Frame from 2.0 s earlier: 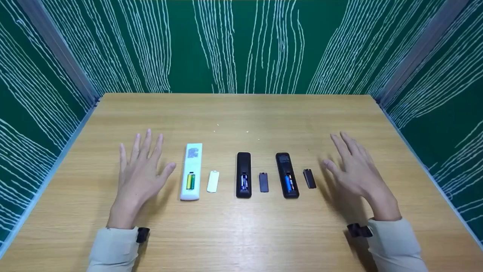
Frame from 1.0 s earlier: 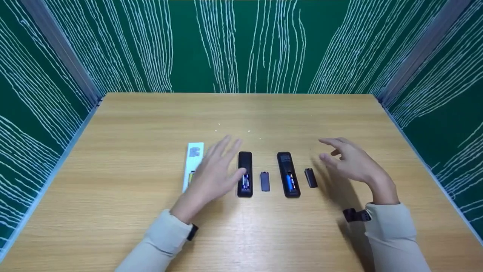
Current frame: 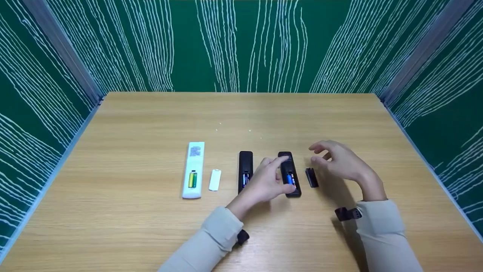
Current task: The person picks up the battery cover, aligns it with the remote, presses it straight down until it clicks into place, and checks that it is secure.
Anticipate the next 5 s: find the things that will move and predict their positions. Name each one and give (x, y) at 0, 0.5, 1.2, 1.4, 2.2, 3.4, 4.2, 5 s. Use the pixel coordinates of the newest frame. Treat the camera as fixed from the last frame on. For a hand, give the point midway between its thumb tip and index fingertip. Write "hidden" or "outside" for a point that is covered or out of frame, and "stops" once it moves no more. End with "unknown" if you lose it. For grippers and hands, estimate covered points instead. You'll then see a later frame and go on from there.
black battery cover: (312, 178) (312, 178) (312, 179) (312, 178) (314, 177) (308, 167) (301, 169) (294, 176)
right hand: (320, 153) (317, 159) (316, 166) (317, 168) (319, 168) (317, 157) (310, 159) (303, 166)

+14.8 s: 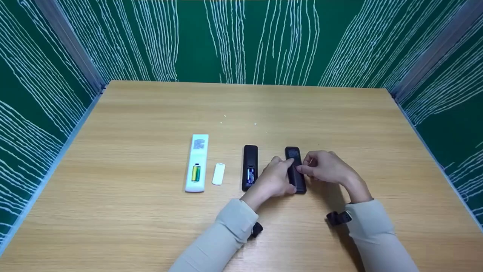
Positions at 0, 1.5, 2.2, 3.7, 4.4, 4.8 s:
right hand: (311, 168) (312, 176) (314, 178) (312, 169) (312, 174) (313, 177)

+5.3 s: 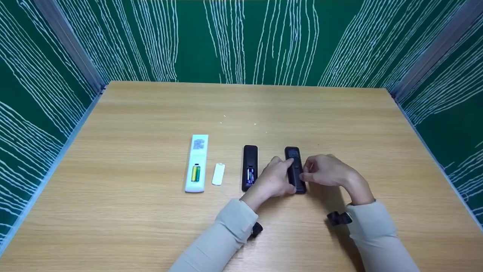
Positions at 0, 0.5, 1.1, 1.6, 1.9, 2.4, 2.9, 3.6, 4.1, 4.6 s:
left hand: (303, 172) (303, 172) (302, 172) (303, 172) (301, 166) (291, 148) (271, 148) (262, 165) (262, 171) (260, 172)
right hand: (312, 175) (312, 172) (312, 168) (312, 166) (313, 162) (311, 154) (304, 153) (285, 153) stops

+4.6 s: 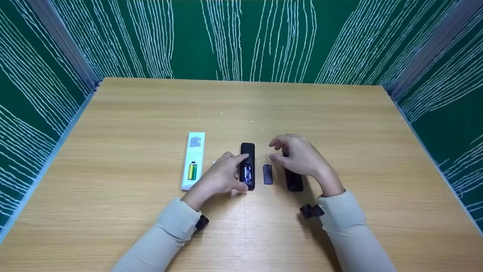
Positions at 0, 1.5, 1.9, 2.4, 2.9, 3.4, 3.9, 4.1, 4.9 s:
right hand: (280, 150) (275, 159) (274, 161) stops

